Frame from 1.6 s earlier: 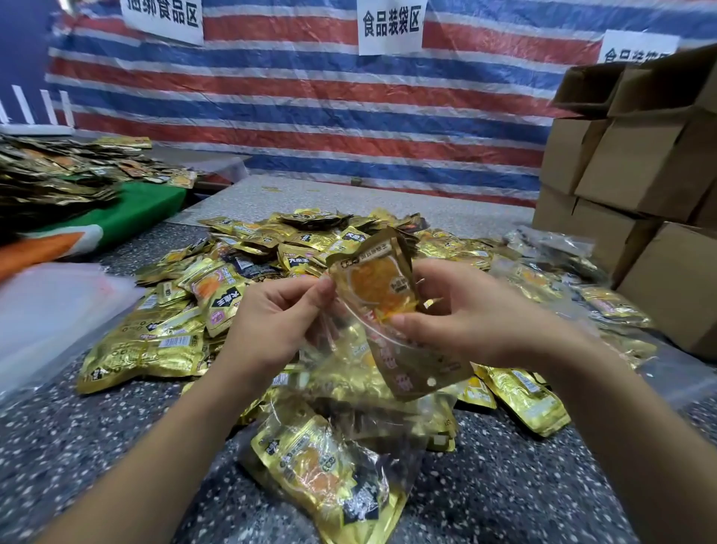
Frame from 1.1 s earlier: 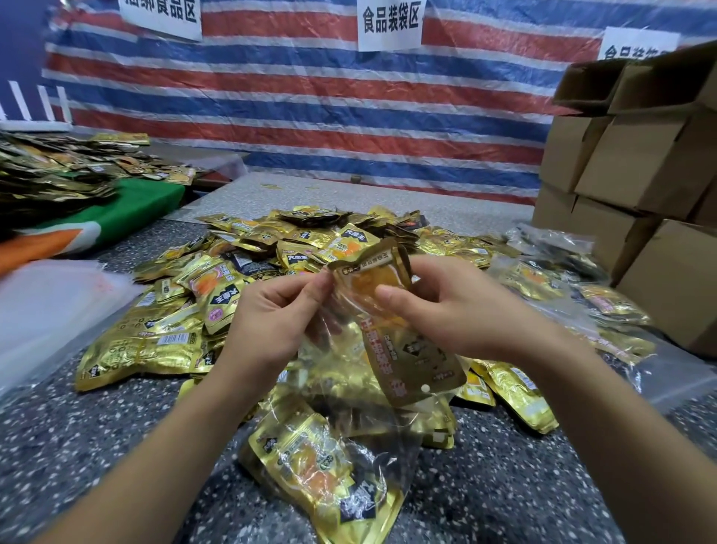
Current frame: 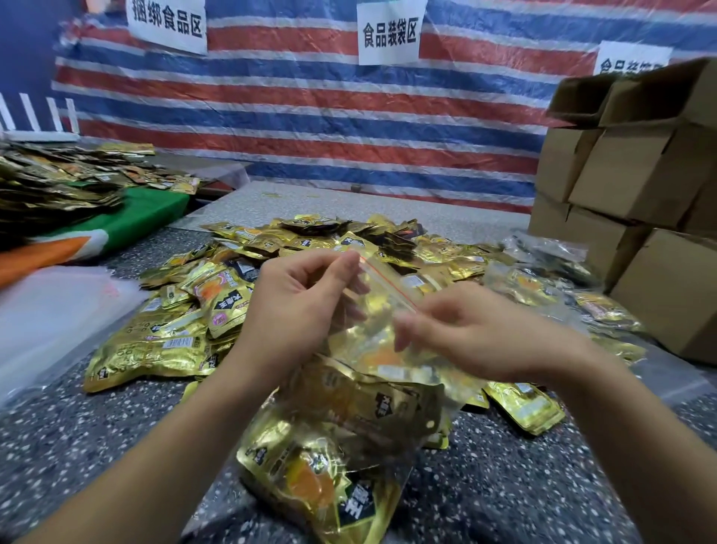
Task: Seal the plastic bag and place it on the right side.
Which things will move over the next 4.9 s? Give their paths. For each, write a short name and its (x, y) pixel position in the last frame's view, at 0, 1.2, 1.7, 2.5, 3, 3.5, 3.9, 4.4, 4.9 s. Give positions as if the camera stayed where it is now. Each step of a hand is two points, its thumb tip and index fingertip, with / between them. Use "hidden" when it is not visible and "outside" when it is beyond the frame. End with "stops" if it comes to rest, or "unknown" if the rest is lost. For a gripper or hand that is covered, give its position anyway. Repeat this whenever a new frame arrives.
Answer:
clear zip bag with red seal line: (358, 376) (398, 304) (431, 322) (415, 312) (414, 320) (411, 322) (413, 324) (389, 312) (389, 310)
golden snack packet bundle with pink lettering: (361, 402) (396, 349) (427, 371) (405, 367) (402, 372) (397, 376) (398, 380) (381, 370) (371, 372)
golden snack packet bundle with orange picture: (319, 477) (362, 404) (411, 427) (375, 423) (373, 420) (373, 422) (364, 419) (353, 412) (345, 416)
left hand: (354, 253)/(365, 279) (345, 187)/(371, 216) (365, 208)/(382, 223) (369, 194)/(385, 218) (351, 199)/(366, 223) (357, 207)/(365, 231) (356, 209)/(367, 237) (319, 189)/(339, 219) (307, 185)/(328, 216)
right hand: (386, 314)/(394, 361) (377, 195)/(397, 212) (372, 219)/(390, 242) (369, 204)/(383, 229) (359, 206)/(369, 230) (363, 206)/(368, 233) (363, 218)/(382, 245) (405, 237)/(419, 261) (446, 260)/(457, 286)

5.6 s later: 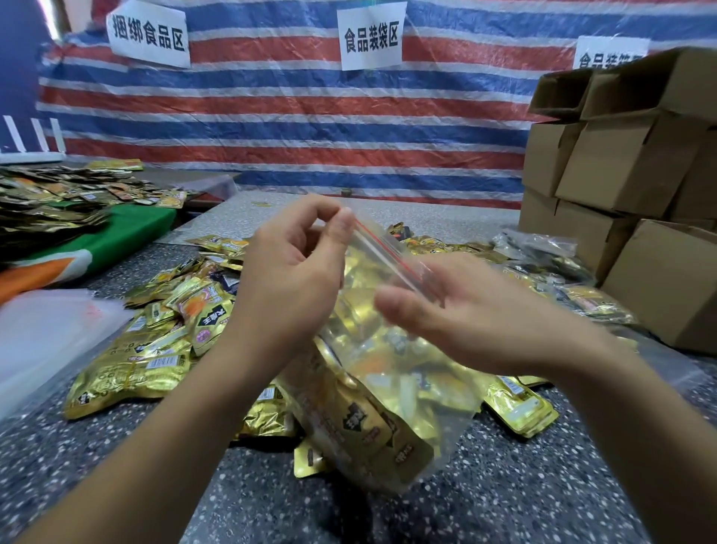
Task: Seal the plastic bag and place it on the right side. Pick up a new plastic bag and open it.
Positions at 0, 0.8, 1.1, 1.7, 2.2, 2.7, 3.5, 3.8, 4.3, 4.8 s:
clear zip bag with red seal line: (381, 359) (499, 276) (511, 294) stops
golden snack packet bundle with pink lettering: (361, 415) (501, 270) (516, 274) stops
clear zip bag: hidden hidden hidden hidden outside outside (203, 357) (246, 390) (301, 386) (295, 404)
left hand: (347, 209)/(357, 233) (353, 243)/(361, 238) (346, 268)/(358, 272) (316, 291)/(325, 309) (178, 256)/(170, 270) (74, 313)/(58, 330) (304, 359)/(302, 350) (348, 414)/(349, 379) (359, 340)/(346, 372) (340, 366)/(334, 399)
right hand: (373, 294)/(400, 327) (505, 288)/(494, 281) (506, 296)/(493, 292) (430, 274)/(426, 287) (366, 285)/(371, 309) (345, 285)/(359, 335) (348, 261)/(326, 326) (352, 320)/(354, 351) (353, 344)/(344, 366) (329, 382)/(327, 401)

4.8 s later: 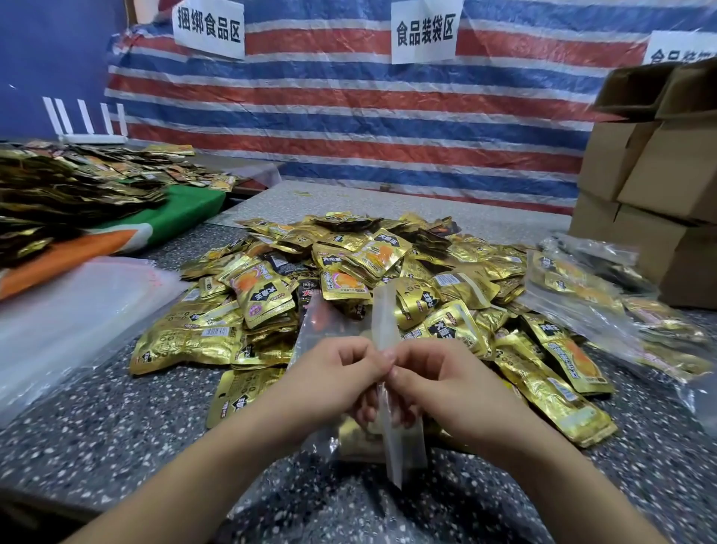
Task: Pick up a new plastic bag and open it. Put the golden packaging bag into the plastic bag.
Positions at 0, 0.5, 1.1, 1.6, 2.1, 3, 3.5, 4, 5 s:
clear zip bag: (364, 376) (376, 364) (363, 350) (362, 377) (336, 380) (384, 403) (379, 418) (389, 412) (380, 403)
golden snack packet bundle with barcode: (415, 385) (415, 385) (415, 385) (405, 392) (413, 404) (482, 273) (442, 278) (464, 270) (435, 338)
left hand: (393, 350)/(387, 381) (341, 335)/(349, 311) (432, 421)/(397, 398) (346, 348)/(319, 371) (325, 337)/(301, 362) (349, 336)/(331, 362) (366, 334)/(364, 351) (366, 329)/(378, 348) (357, 304)/(376, 324)
right hand: (381, 364)/(378, 383) (432, 337)/(438, 359) (401, 331)/(411, 353) (400, 378)/(421, 366) (392, 405)/(401, 347) (491, 263)/(462, 272) (432, 294)/(432, 257) (458, 289)/(457, 255) (446, 352)/(427, 326)

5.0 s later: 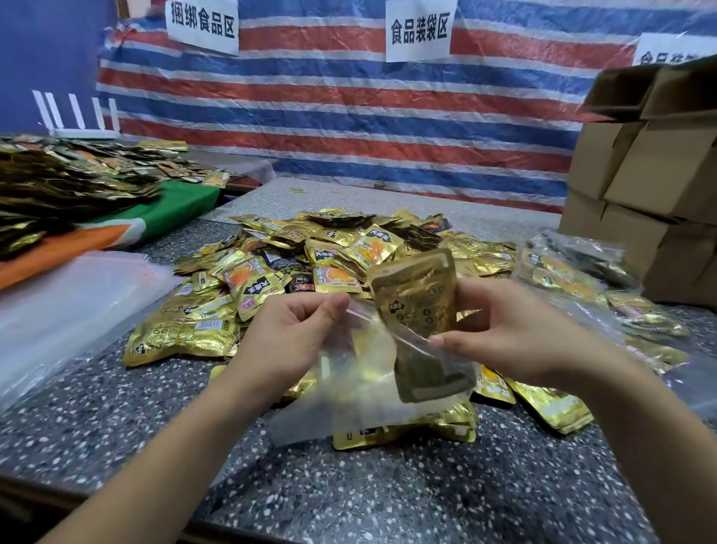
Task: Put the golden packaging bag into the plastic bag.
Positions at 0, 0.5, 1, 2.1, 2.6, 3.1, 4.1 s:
clear zip bag: (364, 381) (361, 383) (361, 386) (387, 363) (407, 304) (385, 312) (388, 334)
golden snack packet bundle with barcode: (420, 325) (411, 349) (406, 353) (381, 400) (394, 374) (358, 380) (357, 400)
left hand: (347, 296)/(366, 315) (359, 283)/(380, 313) (353, 279)/(376, 278) (378, 253)/(393, 280) (366, 140)/(398, 176) (365, 165)/(379, 195) (358, 234)/(359, 240)
right hand: (432, 341)/(415, 316) (417, 355)/(412, 340) (412, 359)/(407, 348) (387, 334)/(414, 356) (441, 226)/(436, 236) (423, 286)/(420, 297) (461, 244)/(460, 238)

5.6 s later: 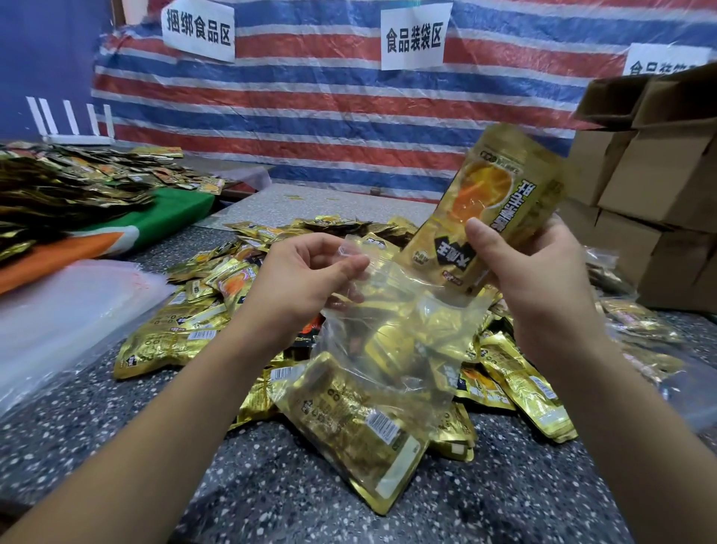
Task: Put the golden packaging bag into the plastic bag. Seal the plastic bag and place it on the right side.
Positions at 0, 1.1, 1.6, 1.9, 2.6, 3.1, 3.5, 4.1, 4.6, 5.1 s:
clear zip bag: (375, 359) (367, 417) (367, 412) (381, 413) (404, 344) (388, 373) (385, 376) (387, 389) stops
golden snack packet bundle with barcode: (353, 428) (356, 457) (350, 471) (352, 472) (386, 429) (377, 449) (378, 443) (376, 454) stops
golden snack packet bundle with blue lettering: (484, 213) (400, 349) (425, 329) (430, 363) (402, 361) (393, 378) (387, 376) stops
left hand: (366, 259)/(363, 258) (370, 229)/(385, 245) (368, 286)/(385, 313) (393, 290)/(389, 326) (361, 227)/(387, 258) (374, 238)/(391, 260) (365, 260)/(372, 271) (361, 271)/(372, 290) (363, 274)/(376, 289) (365, 281)/(374, 296)
right hand: (470, 219)/(483, 209) (397, 357)/(406, 350) (417, 330)/(430, 324) (411, 363)/(414, 354) (436, 261)/(443, 256) (381, 265)/(395, 280) (380, 275)/(387, 286) (366, 279)/(373, 290) (364, 282)/(374, 296) (365, 290)/(378, 299)

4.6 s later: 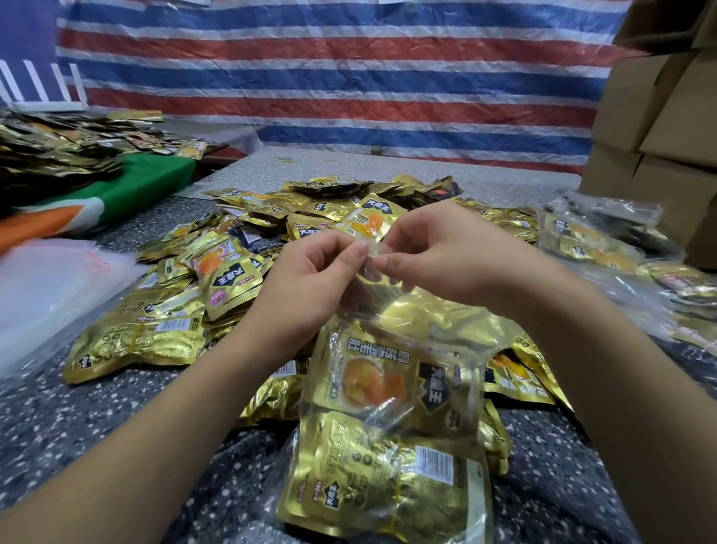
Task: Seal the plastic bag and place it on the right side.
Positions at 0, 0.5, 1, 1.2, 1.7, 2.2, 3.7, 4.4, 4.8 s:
clear zip bag: (398, 387) (397, 384) (395, 382) (398, 386) (395, 382) (391, 388) (393, 384) (362, 361) (357, 360)
golden snack packet bundle with barcode: (387, 477) (386, 473) (387, 470) (388, 468) (389, 469) (390, 472) (390, 470) (348, 456) (342, 454)
golden snack packet bundle with blue lettering: (398, 379) (397, 382) (395, 382) (394, 384) (393, 384) (393, 388) (393, 390) (362, 367) (353, 364)
left hand: (362, 244)/(378, 264) (364, 254)/(377, 273) (365, 260)/(375, 277) (363, 256)/(378, 272) (360, 247)/(376, 267) (358, 244)/(372, 266) (351, 244)/(363, 262) (305, 206)/(322, 227) (298, 206)/(312, 221)
right hand: (362, 255)/(377, 272) (364, 265)/(382, 276) (362, 276)/(380, 287) (363, 273)/(383, 285) (362, 250)/(382, 279) (363, 253)/(375, 270) (363, 254)/(381, 274) (400, 245)/(423, 261) (413, 254)/(443, 270)

